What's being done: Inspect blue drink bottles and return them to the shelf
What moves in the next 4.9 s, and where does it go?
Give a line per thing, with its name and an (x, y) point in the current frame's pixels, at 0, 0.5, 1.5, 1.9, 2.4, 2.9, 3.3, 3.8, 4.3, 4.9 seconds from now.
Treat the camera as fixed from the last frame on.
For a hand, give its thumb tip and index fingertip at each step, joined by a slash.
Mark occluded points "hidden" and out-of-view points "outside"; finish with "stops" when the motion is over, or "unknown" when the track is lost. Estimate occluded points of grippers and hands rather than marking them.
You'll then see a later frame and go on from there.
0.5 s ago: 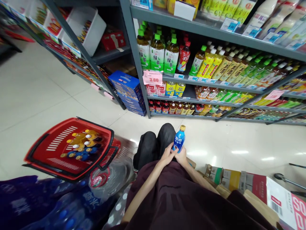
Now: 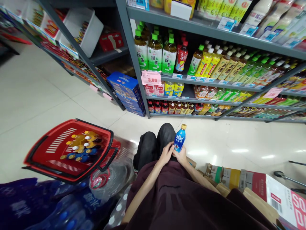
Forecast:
blue drink bottle with gold cap: (179, 140) (179, 140) (179, 139) (179, 139) (179, 139) (179, 139) (179, 149) (177, 146) (177, 145) (169, 156)
left hand: (174, 145)/(176, 142) (174, 145)/(176, 142) (172, 145)/(175, 142) (173, 144)/(175, 142) (173, 145)/(176, 142) (173, 145)/(176, 142) (172, 146)/(176, 142) (176, 147)/(178, 144) (175, 146)/(177, 144) (161, 147)/(170, 140)
right hand: (172, 148)/(176, 146) (172, 148)/(176, 146) (172, 148)/(176, 145) (172, 148)/(176, 146) (172, 148)/(176, 145) (172, 148)/(175, 145) (175, 160)/(174, 156) (174, 152)/(173, 151) (173, 151)/(173, 150) (169, 170)/(166, 160)

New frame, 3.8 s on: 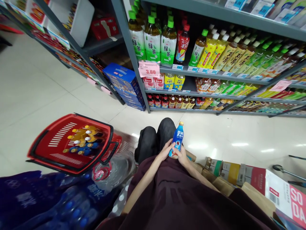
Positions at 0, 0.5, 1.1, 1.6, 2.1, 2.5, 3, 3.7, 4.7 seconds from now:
blue drink bottle with gold cap: (177, 141) (177, 141) (168, 152) (162, 158) (163, 156) (162, 157) (163, 158) (161, 158) (160, 160)
left hand: (175, 143)/(177, 139) (174, 142)/(177, 139) (160, 143)/(170, 136) (157, 140)/(163, 138) (155, 140)/(163, 136) (155, 139)/(161, 138) (150, 139)/(162, 140) (152, 141)/(156, 136) (150, 144)/(156, 139)
right hand: (173, 147)/(173, 146) (173, 147)/(173, 146) (168, 166)/(164, 156) (160, 160)/(160, 160) (162, 159)/(160, 157) (161, 159)/(159, 158) (161, 160)/(157, 161) (159, 163)/(157, 156) (159, 164)/(156, 157)

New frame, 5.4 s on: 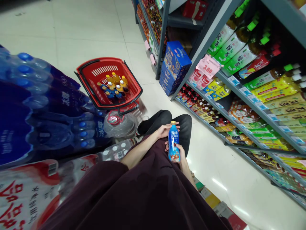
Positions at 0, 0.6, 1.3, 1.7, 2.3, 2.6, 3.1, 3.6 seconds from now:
left hand: (172, 126)/(178, 123) (172, 126)/(178, 123) (173, 126)/(178, 123) (173, 126)/(178, 123) (173, 126)/(178, 123) (173, 126)/(178, 123) (177, 127)/(178, 124) (180, 129)/(180, 124)
right hand: (175, 144)/(169, 143) (174, 144)/(168, 144) (174, 143)/(169, 142) (173, 145)/(170, 142) (173, 143)/(170, 141) (173, 144)/(171, 142) (172, 148)/(171, 144) (173, 148)/(171, 150)

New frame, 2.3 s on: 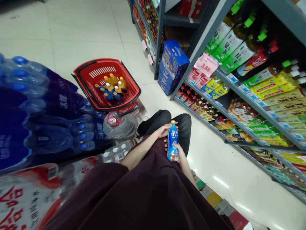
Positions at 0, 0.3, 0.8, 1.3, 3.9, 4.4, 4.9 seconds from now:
blue drink bottle with gold cap: (173, 142) (173, 142) (173, 143) (174, 143) hidden hidden (219, 137)
left hand: (172, 126)/(177, 123) (173, 125)/(178, 123) (176, 127)/(177, 123) (179, 128)/(179, 123) unknown
right hand: (173, 143)/(170, 141) (172, 144)/(170, 141) (171, 147)/(171, 144) (173, 148)/(171, 150) unknown

